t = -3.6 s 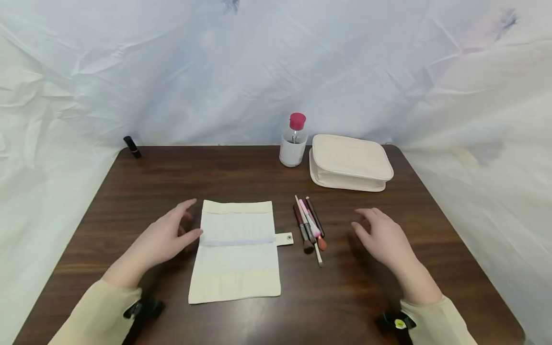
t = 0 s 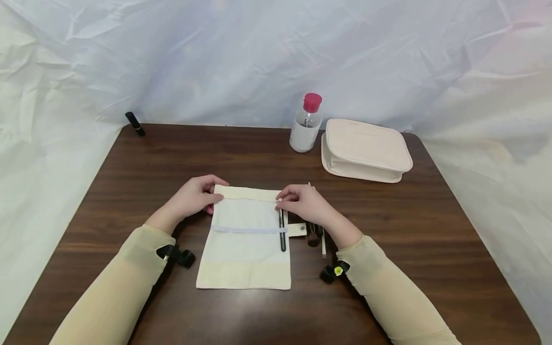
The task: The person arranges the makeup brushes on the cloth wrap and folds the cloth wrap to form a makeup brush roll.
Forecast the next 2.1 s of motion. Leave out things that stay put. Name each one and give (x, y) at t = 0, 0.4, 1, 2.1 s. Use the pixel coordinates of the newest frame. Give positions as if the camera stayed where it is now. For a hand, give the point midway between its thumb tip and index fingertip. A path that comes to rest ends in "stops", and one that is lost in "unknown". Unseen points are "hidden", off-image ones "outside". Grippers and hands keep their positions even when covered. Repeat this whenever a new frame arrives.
thin black makeup brush: (282, 228) (280, 238) (280, 243) (284, 236)
right hand: (278, 204) (280, 211) (279, 219) (330, 202)

